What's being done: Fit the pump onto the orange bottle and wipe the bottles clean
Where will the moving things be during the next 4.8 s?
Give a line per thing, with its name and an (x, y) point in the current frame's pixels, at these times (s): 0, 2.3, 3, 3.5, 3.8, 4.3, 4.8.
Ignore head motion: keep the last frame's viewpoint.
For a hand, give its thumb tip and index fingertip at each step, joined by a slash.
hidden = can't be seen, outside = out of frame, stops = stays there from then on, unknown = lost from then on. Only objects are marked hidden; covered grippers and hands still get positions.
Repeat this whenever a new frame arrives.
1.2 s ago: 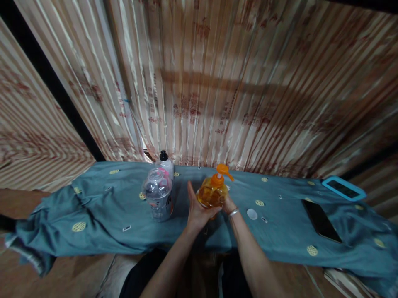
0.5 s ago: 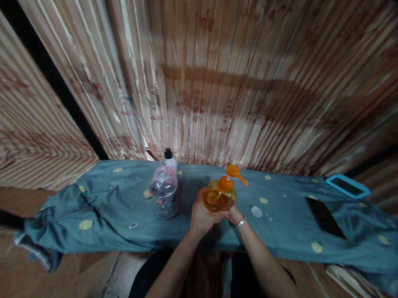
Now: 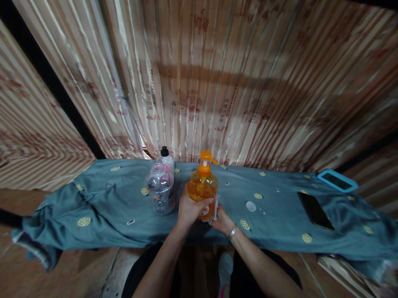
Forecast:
large clear labeled bottle: (161, 190) (161, 190) (161, 190) (163, 189) (163, 188) (165, 188) (169, 184)
white tissue: (215, 208) (233, 189) stops
left hand: (211, 198)/(196, 184) (205, 204)/(189, 181) (159, 210)/(145, 198) unknown
right hand: (202, 196)/(199, 195) (216, 187)/(217, 183) (207, 212)/(212, 219) (128, 229)/(128, 196) (175, 188)/(178, 178) (155, 175)/(162, 168) (165, 196)/(176, 173)

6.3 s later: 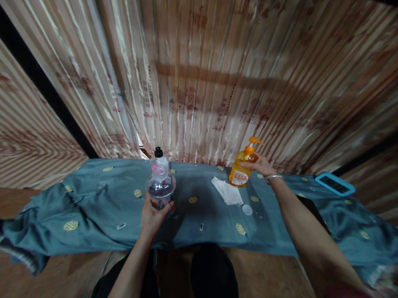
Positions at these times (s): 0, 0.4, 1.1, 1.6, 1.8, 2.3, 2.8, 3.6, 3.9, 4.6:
small clear bottle with pink label: (160, 166) (160, 166) (160, 166) (160, 166) (160, 166) (162, 168) (199, 195) (196, 201) (198, 196) (198, 198)
black bottle cap: (159, 151) (159, 151) (159, 151) (159, 151) (159, 151) (165, 154) (209, 173) (202, 184) stops
white tissue: (227, 191) (227, 191) (225, 190) (215, 196) (232, 198) stops
left hand: (171, 200)/(156, 191) (171, 201)/(158, 193) (173, 200)/(153, 186) (173, 201)/(153, 185) (173, 201)/(152, 186) (172, 202)/(156, 187) (173, 198)/(159, 185) (187, 225)/(178, 206) (208, 206)/(193, 185) (206, 207)/(196, 188)
right hand: (242, 155)/(241, 154) (248, 159)/(246, 159) (214, 189)/(217, 185) (200, 195)/(203, 187) (184, 178)/(187, 170) (160, 156)/(161, 154) (203, 179)/(204, 172) (197, 185)/(199, 182) (199, 183)/(201, 182) (197, 189)/(203, 180)

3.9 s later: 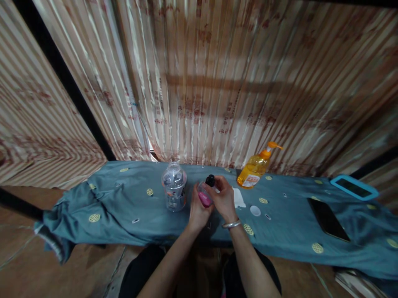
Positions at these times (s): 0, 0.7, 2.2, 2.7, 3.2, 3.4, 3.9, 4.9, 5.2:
black bottle cap: (210, 180) (208, 180) (210, 179) (212, 180) (211, 180) (211, 179) (222, 174) (214, 185) (214, 184)
right hand: (205, 181)/(208, 181) (203, 186)/(209, 178) (209, 185)/(210, 176) (207, 185)/(210, 175) (206, 187)/(212, 175) (209, 186)/(209, 175) (223, 178)/(219, 174) (209, 188)/(211, 183) (208, 185)/(210, 182)

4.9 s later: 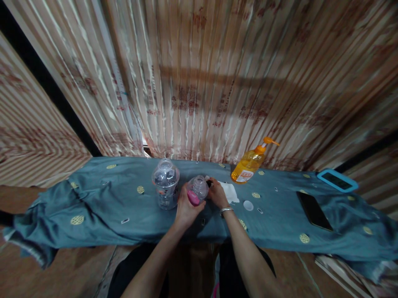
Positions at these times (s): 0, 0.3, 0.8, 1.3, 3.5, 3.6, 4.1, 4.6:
large clear labeled bottle: (165, 185) (165, 185) (165, 185) (165, 185) (167, 177) (167, 176) (170, 178) (170, 183)
small clear bottle with pink label: (197, 190) (197, 190) (198, 191) (196, 193) (168, 210) (168, 210) (171, 210) (185, 208)
black bottle cap: (209, 182) (208, 181) (212, 182) (226, 191) (230, 192) stops
white tissue: (229, 192) (229, 192) (228, 192) (218, 193) stops
left hand: (203, 201)/(191, 184) (203, 201)/(192, 184) (203, 200)/(192, 183) (203, 202)/(191, 183) (177, 217)/(163, 197) (177, 217)/(163, 197) (179, 218)/(165, 197) (191, 217)/(179, 199)
right hand: (204, 184)/(205, 179) (202, 182)/(204, 178) (204, 184)/(206, 182) (221, 191)/(223, 188) unknown

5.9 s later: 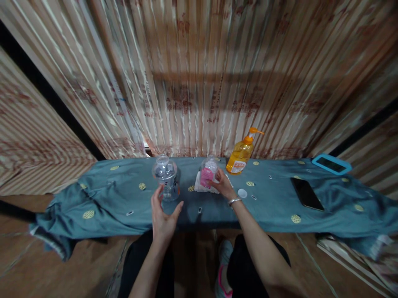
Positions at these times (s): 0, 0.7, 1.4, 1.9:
large clear labeled bottle: (167, 178) (173, 177) (230, 188) (244, 192)
left hand: (181, 200)/(162, 185) (184, 183)/(169, 174) (208, 181)/(199, 163) (218, 177)/(199, 159)
right hand: (211, 173)/(210, 168) (214, 198)/(215, 189) (253, 208)/(230, 200) (263, 207)/(258, 203)

